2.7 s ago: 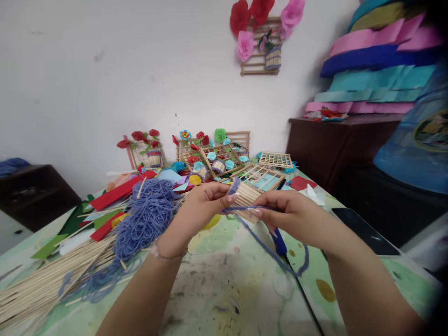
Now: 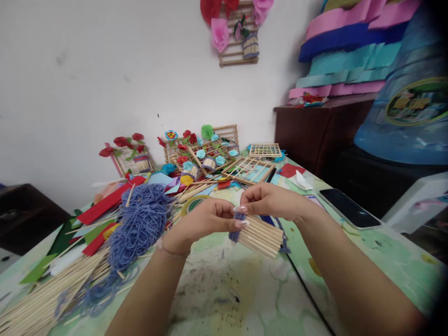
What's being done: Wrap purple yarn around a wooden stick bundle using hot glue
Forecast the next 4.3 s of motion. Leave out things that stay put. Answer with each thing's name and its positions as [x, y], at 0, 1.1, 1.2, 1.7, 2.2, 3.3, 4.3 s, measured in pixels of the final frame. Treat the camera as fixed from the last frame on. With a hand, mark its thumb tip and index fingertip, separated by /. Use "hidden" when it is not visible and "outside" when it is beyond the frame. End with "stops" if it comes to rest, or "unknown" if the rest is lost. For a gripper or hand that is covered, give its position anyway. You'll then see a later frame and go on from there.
wooden stick bundle: [258, 235] [237, 212] [235, 201] [226, 181] [216, 180] [215, 179] [204, 177]
purple yarn strand: [237, 227] [227, 195] [235, 217] [223, 191] [215, 191] [208, 193] [209, 194]
left hand: [246, 228]/[240, 228] [227, 201]/[221, 204] [227, 194]/[219, 198] [218, 179]/[216, 185] [203, 179]/[205, 180] [198, 175]/[201, 178] [188, 176]/[188, 177]
right hand: [237, 213]/[246, 215] [242, 181]/[250, 190] [241, 181]/[250, 190] [229, 194]/[232, 207] [221, 190]/[220, 202] [225, 204]/[212, 193] [220, 193]/[226, 196]

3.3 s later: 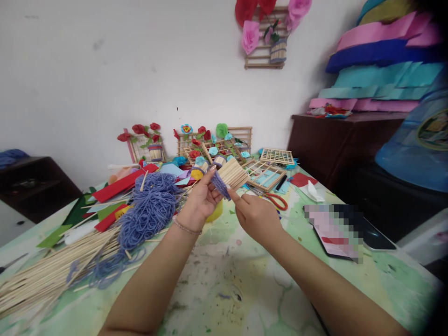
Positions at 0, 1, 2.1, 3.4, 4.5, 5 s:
wooden stick bundle: [231, 176] [222, 173] [226, 188] [243, 185] [234, 217] [244, 223]
purple yarn strand: [223, 189] [225, 190] [218, 231] [232, 228] [256, 189] [262, 190]
left hand: [215, 170]/[218, 173] [206, 170]/[207, 170] [218, 172]/[215, 176] [239, 175]/[235, 176] [246, 194]/[238, 200] [252, 195]/[244, 204]
right hand: [239, 202]/[226, 190] [237, 191]/[241, 194] [252, 189]/[249, 177] [249, 189]/[254, 192] [266, 178]/[269, 190] [273, 176]/[275, 188]

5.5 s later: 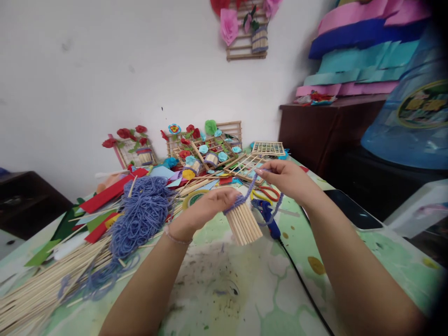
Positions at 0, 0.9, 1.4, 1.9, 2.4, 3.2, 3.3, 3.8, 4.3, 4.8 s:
wooden stick bundle: [226, 201] [219, 177] [214, 175] [203, 167] [239, 196] [243, 210] [244, 212] [246, 216] [250, 218] [250, 219]
purple yarn strand: [249, 191] [220, 221] [222, 219] [214, 211] [213, 222] [217, 232] [218, 234] [221, 234] [224, 235] [230, 239]
blue hot glue gun: [267, 216] [267, 216] [267, 216] [267, 216] [266, 221] [313, 254] [304, 258] [290, 248] [293, 246] [295, 247]
right hand: [255, 171]/[260, 178] [261, 159]/[270, 180] [255, 174]/[254, 174] unknown

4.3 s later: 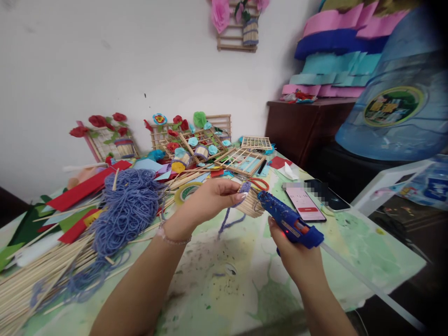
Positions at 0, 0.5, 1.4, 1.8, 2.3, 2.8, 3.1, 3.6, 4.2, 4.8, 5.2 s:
wooden stick bundle: [249, 202] [250, 202] [249, 203] [248, 203] [248, 202] [248, 204] [248, 204] [249, 203] [251, 202] [260, 192] [261, 191]
purple yarn strand: [225, 219] [232, 222] [236, 223] [236, 223] [238, 224] [239, 224] [240, 224] [241, 223] [242, 223] [245, 216] [246, 215]
blue hot glue gun: [289, 222] [290, 223] [289, 225] [288, 226] [286, 228] [287, 228] [287, 228] [288, 230] [286, 232] [289, 230] [293, 232]
left hand: [248, 198]/[249, 199] [252, 197]/[249, 200] [252, 195]/[250, 198] [252, 194]/[249, 197] [252, 194]/[250, 197] [252, 194]/[250, 196] [251, 194]/[248, 199] [252, 194]/[250, 198] [252, 194]/[251, 197] [254, 186]/[251, 191] [254, 186]/[250, 188]
right hand: [273, 219]/[277, 228] [274, 222]/[275, 227] [273, 226]/[281, 238] [273, 229]/[278, 239] [269, 226]/[272, 234] [270, 227]/[278, 240] [271, 228]/[281, 243] [273, 234]/[283, 247] [272, 234]/[278, 244] [270, 231]/[277, 240] [273, 230]/[280, 239]

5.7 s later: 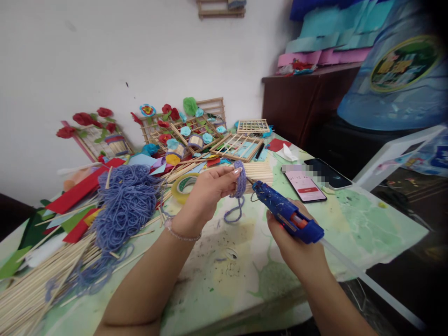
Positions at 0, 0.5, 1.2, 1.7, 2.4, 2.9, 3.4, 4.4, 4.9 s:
wooden stick bundle: [254, 175] [252, 174] [250, 173] [250, 174] [249, 173] [250, 174] [249, 174] [244, 171] [245, 171]
blue hot glue gun: [287, 213] [286, 213] [284, 215] [284, 215] [282, 218] [282, 218] [282, 218] [277, 220] [280, 222]
left hand: [246, 170]/[243, 174] [243, 169]/[238, 174] [239, 166]/[236, 170] [235, 164]/[235, 167] [229, 165]/[234, 163] [230, 165]/[234, 164] [228, 164]/[233, 164] [222, 161]/[226, 160] [221, 162]/[227, 161]
right hand: [271, 214]/[281, 227] [270, 215]/[280, 227] [272, 220]/[281, 231] [271, 221]/[283, 232] [268, 220]/[274, 228] [267, 219]/[275, 228] [268, 220]/[277, 230] [266, 224]/[274, 234] [265, 223]/[269, 230]

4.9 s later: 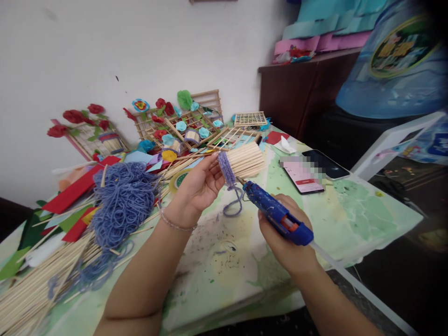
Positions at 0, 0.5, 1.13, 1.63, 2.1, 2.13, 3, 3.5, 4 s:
wooden stick bundle: [242, 163] [241, 162] [240, 161] [239, 159] [239, 160] [239, 160] [225, 160] [224, 170] [233, 238]
purple yarn strand: [234, 189] [234, 189] [234, 188] [230, 184] [229, 182] [229, 182] [221, 182] [206, 171] [213, 210]
blue hot glue gun: [277, 214] [277, 215] [278, 219] [276, 218] [274, 219] [274, 219] [284, 188] [278, 186] [270, 197]
left hand: [217, 156]/[223, 154] [217, 155]/[224, 152] [215, 155]/[221, 154] [213, 155]/[219, 153] [214, 155]/[220, 153] [214, 155]/[220, 153] [202, 149]/[205, 147] [206, 154]/[207, 157] [212, 207]/[220, 202]
right hand: [262, 215]/[267, 222] [265, 219]/[273, 227] [267, 223]/[281, 233] [264, 224]/[278, 232] [263, 225]/[277, 233] [263, 225]/[277, 232] [275, 195]/[281, 198] [273, 194]/[278, 192] unknown

